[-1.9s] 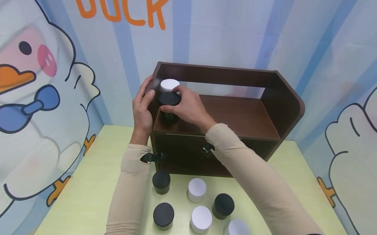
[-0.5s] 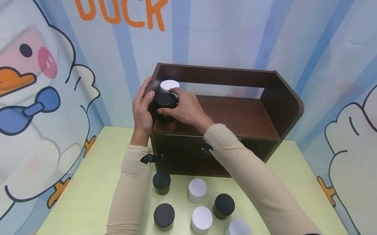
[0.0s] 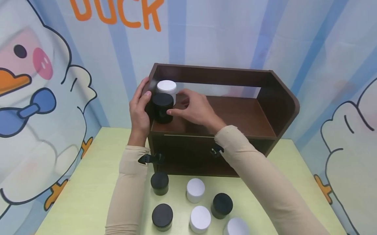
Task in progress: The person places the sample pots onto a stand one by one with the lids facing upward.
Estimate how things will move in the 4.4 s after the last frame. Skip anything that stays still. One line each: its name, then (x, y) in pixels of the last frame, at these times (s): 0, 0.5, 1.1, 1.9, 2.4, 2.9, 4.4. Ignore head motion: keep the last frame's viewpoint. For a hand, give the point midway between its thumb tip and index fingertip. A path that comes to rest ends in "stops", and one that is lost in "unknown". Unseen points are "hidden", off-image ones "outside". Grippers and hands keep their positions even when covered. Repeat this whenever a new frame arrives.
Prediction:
right hand: (174, 104) (186, 111) (193, 135) (192, 163) (193, 173) (194, 180) (194, 180)

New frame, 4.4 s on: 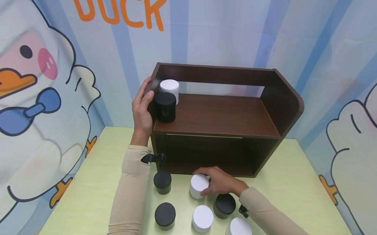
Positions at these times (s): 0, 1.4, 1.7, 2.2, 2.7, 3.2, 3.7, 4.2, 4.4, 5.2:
white sample pot: (199, 186) (202, 171) (201, 168) (200, 163) (199, 158) (200, 143) (198, 129) (198, 115) (197, 108) (194, 96)
right hand: (196, 179) (197, 164) (197, 162) (197, 158) (195, 152) (196, 138) (195, 125) (194, 111) (193, 105) (191, 92)

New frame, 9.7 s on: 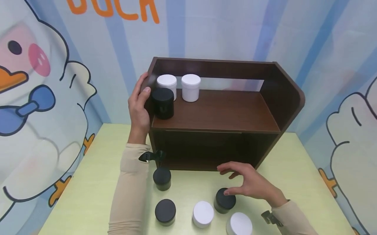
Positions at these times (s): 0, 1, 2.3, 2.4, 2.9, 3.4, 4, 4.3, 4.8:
black sample pot: (224, 200) (225, 201) (225, 200) (225, 200) (224, 198) (223, 196) (224, 187) (225, 184) (226, 179)
right hand: (218, 176) (219, 192) unknown

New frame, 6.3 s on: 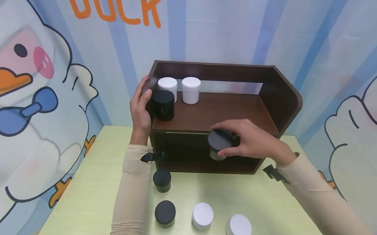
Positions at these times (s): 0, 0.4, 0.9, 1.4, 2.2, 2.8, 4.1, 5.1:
black sample pot: (220, 144) (217, 139) (209, 122) (203, 112) (190, 106) stops
right hand: (213, 140) (209, 134) (205, 117) (198, 106) (187, 99) (185, 99) (188, 97) (214, 110)

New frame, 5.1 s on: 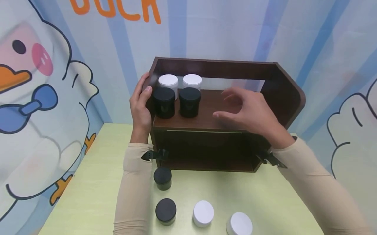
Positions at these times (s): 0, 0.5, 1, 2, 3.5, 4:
right hand: (215, 108) (225, 142) (232, 164) (229, 199) (232, 216) (232, 215)

